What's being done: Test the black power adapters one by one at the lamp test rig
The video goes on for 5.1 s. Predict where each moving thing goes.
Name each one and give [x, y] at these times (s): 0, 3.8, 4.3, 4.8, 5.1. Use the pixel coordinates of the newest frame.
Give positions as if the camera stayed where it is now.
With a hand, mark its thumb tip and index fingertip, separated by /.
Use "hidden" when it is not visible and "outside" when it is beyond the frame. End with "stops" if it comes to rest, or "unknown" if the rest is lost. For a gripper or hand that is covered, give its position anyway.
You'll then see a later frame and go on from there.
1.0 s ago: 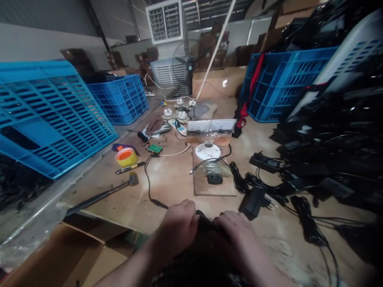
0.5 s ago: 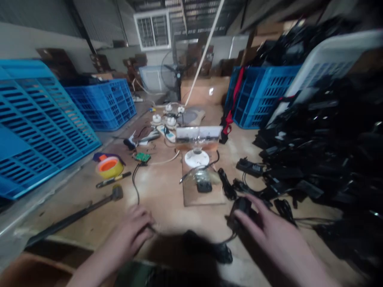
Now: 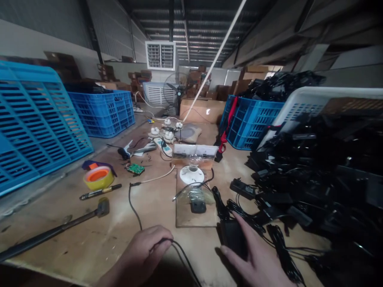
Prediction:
black power adapter with bundled cord: [233, 238] hidden hidden outside outside
black power adapter with bundled cord: hidden hidden hidden [217, 174] [224, 208]
black test lead cable: [134, 211] hidden hidden [130, 210] [120, 214]

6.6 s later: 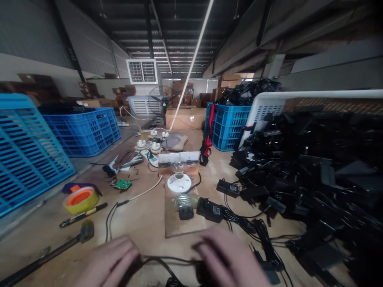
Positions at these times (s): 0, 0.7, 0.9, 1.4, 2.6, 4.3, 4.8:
black power adapter with bundled cord: [211, 210] [218, 221] [219, 224] [219, 231] [221, 211] hidden hidden
black test lead cable: [108, 223] [87, 255] [90, 255] [88, 262] [123, 227] hidden hidden
left hand: [137, 253]/[134, 268] [177, 259]/[178, 255] [174, 261]/[176, 250] [176, 260]/[181, 257] [157, 264]/[164, 266] unknown
right hand: [203, 247]/[196, 239] [208, 265]/[200, 262] [211, 255]/[208, 267] [189, 263]/[183, 257] [211, 214]/[222, 190] unknown

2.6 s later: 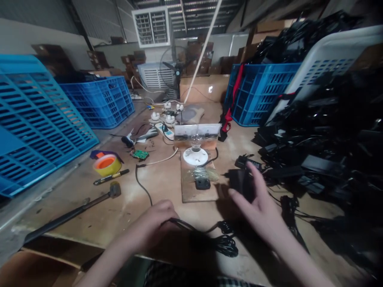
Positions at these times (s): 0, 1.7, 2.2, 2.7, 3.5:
black power adapter with bundled cord: [242, 184] hidden hidden [214, 189] [210, 191]
black test lead cable: [144, 189] hidden hidden [137, 192] [137, 194]

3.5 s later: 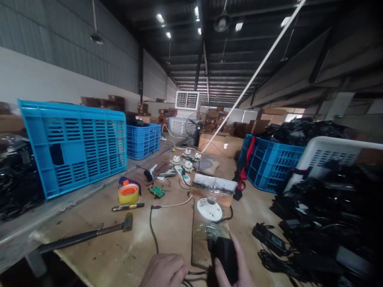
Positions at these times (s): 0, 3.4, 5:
black test lead cable: [153, 233] [165, 227] [200, 249]
left hand: [182, 265]/[179, 280] [184, 267]/[182, 283] outside

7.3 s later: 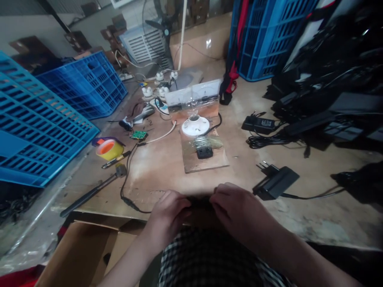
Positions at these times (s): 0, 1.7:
black test lead cable: [124, 198] [132, 190]
left hand: [187, 208]/[192, 205] [188, 207]/[185, 211]

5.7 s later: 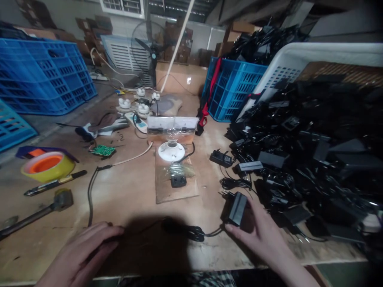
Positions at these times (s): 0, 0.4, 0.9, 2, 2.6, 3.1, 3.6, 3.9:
black power adapter with bundled cord: [236, 210] [234, 207] [235, 214] [186, 193] stops
black test lead cable: [90, 199] [92, 196] [91, 201] [97, 198] stops
left hand: [113, 244]/[120, 233] [117, 240]/[122, 227] [119, 232]/[121, 238] [117, 228]/[120, 236] [125, 223]/[117, 242] [126, 222]/[118, 243] stops

